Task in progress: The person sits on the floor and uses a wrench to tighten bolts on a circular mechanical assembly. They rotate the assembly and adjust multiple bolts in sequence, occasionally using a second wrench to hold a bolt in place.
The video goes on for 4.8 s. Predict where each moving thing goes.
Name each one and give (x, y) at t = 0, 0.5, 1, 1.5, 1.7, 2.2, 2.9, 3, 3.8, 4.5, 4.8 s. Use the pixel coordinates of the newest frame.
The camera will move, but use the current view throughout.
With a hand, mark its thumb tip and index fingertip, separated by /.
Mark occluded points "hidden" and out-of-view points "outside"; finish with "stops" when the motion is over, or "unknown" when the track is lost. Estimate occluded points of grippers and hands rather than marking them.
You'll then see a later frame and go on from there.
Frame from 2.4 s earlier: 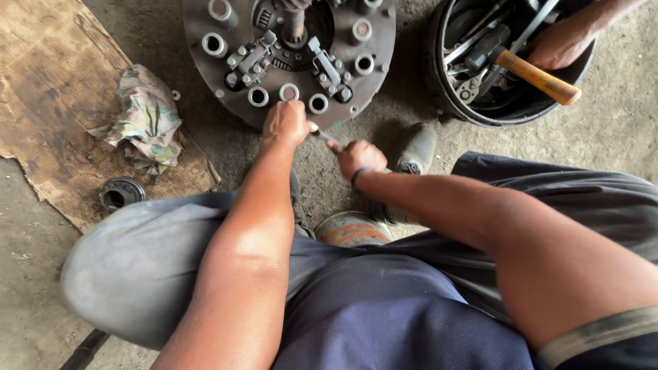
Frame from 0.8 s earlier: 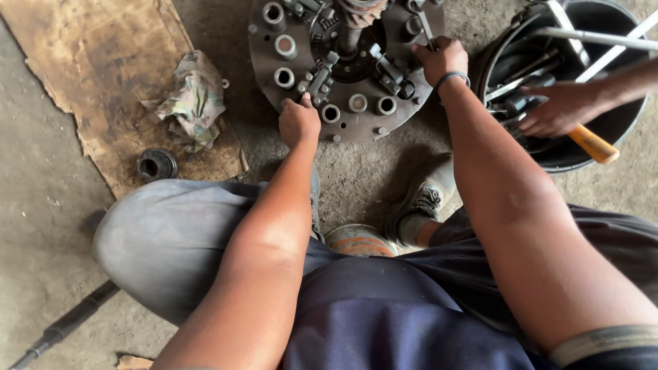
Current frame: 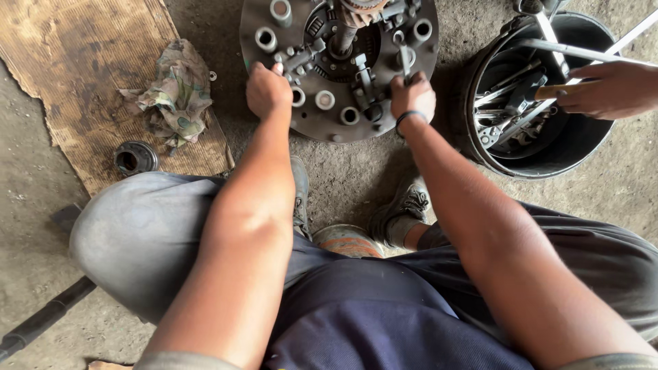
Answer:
long silver ring wrench: (410, 84) (395, 121) (446, 138) (461, 145) (437, 153) (407, 153) (392, 135) stops
left hand: (279, 63)/(269, 74) (272, 33)/(261, 41) (387, 116)/(395, 102) (405, 128)/(425, 104) (404, 128)/(425, 104) (395, 123)/(424, 104) (402, 88)/(396, 95) (406, 89)/(398, 95) (411, 88)/(401, 96) stops
right hand: (397, 78)/(408, 86) (387, 102)/(391, 120) (439, 116)/(440, 132) (447, 121)/(451, 137) (436, 126)/(433, 143) (418, 126)/(401, 145) (427, 113)/(434, 101) (427, 108)/(429, 98) (423, 109)/(428, 105) (421, 104)/(431, 103) (419, 102)/(433, 105)

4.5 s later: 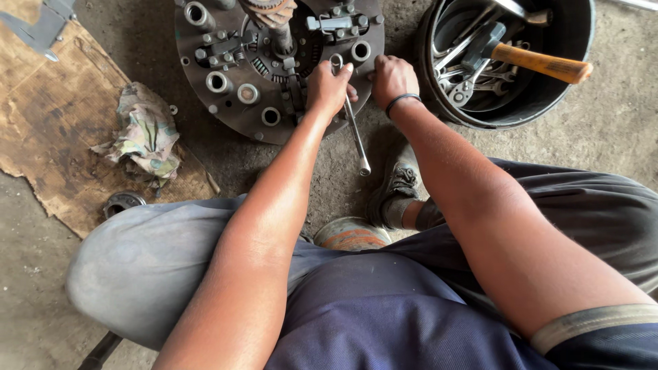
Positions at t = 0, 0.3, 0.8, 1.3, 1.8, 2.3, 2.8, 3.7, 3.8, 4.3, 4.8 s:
long silver ring wrench: (352, 117) (349, 117) (352, 118) (351, 118) (353, 113) (378, 144) (399, 114) (386, 145) (390, 132) (402, 119) (360, 160)
left hand: (350, 64)/(345, 73) (350, 64)/(345, 73) (351, 64)/(346, 73) (352, 65)/(346, 74) (352, 67)/(345, 75) (355, 82)/(346, 82) (343, 111)/(320, 86) (344, 110)/(320, 79) (343, 110)/(319, 79) (345, 112)/(321, 85) (349, 112)/(321, 79)
right hand: (369, 74)/(379, 71) (366, 74)/(382, 72) (368, 69)/(383, 71) (368, 65)/(382, 79) (369, 65)/(384, 73) (367, 100)/(366, 121) (357, 112)/(371, 116) (354, 114)/(362, 128) (355, 115)/(372, 128) (357, 116)/(381, 123) (358, 128)/(352, 148)

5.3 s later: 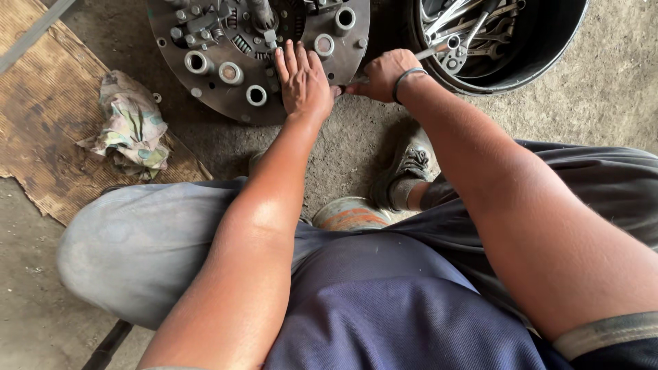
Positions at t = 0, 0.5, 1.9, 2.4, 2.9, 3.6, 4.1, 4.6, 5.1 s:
round metal clutch assembly with gear shaft: (260, 29) (260, 29) (260, 29) (260, 29) (260, 29) (260, 29) (263, 22) (259, 13) (259, 13)
long silver ring wrench: (397, 67) (389, 112) (392, 96) (342, 149) (391, 81) (384, 109) (338, 141) (315, 106) (313, 102)
left hand: (329, 86)/(307, 55) (327, 82)/(305, 58) (335, 83)/(312, 31) (338, 78)/(313, 33) (330, 90)/(309, 27) (333, 88)/(308, 31) (335, 68)/(306, 29) (309, 30)/(303, 40) (311, 29)/(308, 42)
right hand: (347, 90)/(378, 86) (345, 102)/(372, 113) (351, 103)/(377, 104) (335, 119)/(336, 140) (347, 85)/(382, 96) (344, 107)/(375, 120) (332, 113)/(332, 141) (347, 61)/(355, 58) (347, 64)/(356, 55)

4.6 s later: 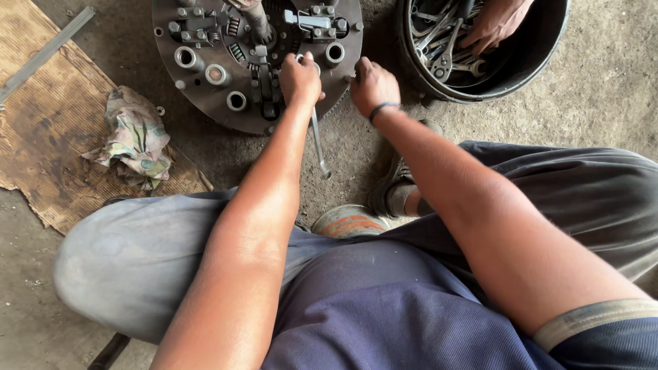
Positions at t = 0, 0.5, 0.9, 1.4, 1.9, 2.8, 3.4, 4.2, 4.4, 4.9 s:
long silver ring wrench: (316, 121) (314, 118) (315, 118) (334, 113) (395, 103) (341, 127) (380, 122) (348, 121) (356, 113) (337, 95)
left hand: (309, 50)/(304, 59) (311, 49)/(309, 62) (313, 51)/(311, 64) (326, 49)/(329, 62) (343, 80)/(333, 87) (349, 73)/(335, 83) (350, 77)/(338, 86) (355, 66)/(347, 81) (364, 66)/(362, 80) (344, 38)/(348, 55)
right hand: (346, 78)/(353, 76) (346, 82)/(355, 73) (349, 79)/(355, 75) (347, 80)/(354, 90) (374, 93)/(394, 110) (322, 120)/(323, 125) (365, 98)/(375, 129) (345, 117)/(340, 118) (356, 106)/(348, 110) (445, 45)/(423, 58)

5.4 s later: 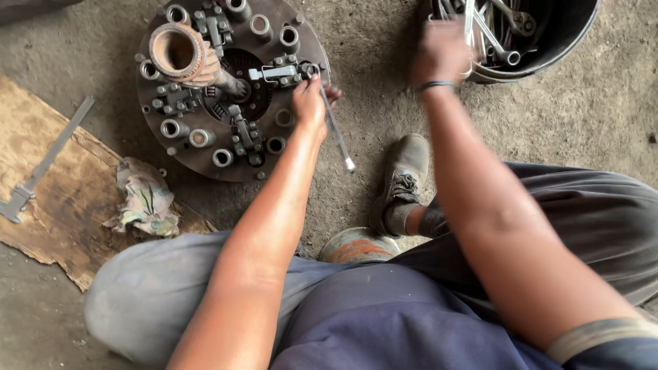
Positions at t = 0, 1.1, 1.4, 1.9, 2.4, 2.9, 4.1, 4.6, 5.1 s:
long silver ring wrench: (331, 119) (385, 80) (356, 118) (398, 71) (392, 89) (371, 95) (394, 50) (365, 111) (362, 29)
black bucket of tools: (511, 21) (520, 35) stops
left hand: (315, 75)/(325, 83) (335, 103)/(335, 65) (324, 95)/(334, 64) (329, 106)/(335, 65) (332, 107)/(333, 67) (325, 95)/(332, 61) (330, 93)/(332, 65) (322, 90)/(333, 61) (319, 97)/(332, 69)
right hand: (426, 10)/(453, 10) (346, 70)/(357, 81) (345, 77)/(345, 88) (346, 61)/(365, 73) (348, 68)/(365, 81) (349, 66)/(355, 86) (361, 70)/(387, 64) (354, 84)/(355, 109) (343, 47)/(366, 30)

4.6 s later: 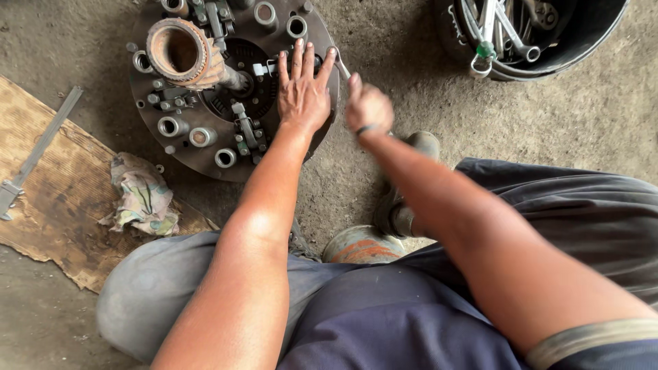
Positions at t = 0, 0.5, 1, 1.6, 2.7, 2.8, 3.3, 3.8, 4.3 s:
long silver ring wrench: (364, 106) (359, 19) (384, 41) (385, 88) (366, 109) (389, 80) (385, 28) (342, 118) (395, 35)
right hand: (353, 78)/(354, 104) (340, 39)/(364, 20) (346, 60)/(380, 52) (356, 69)/(373, 94) (351, 83)/(355, 109) (356, 66)/(381, 89) (351, 53)/(381, 39) (341, 98)/(343, 111) (359, 50)/(388, 50)

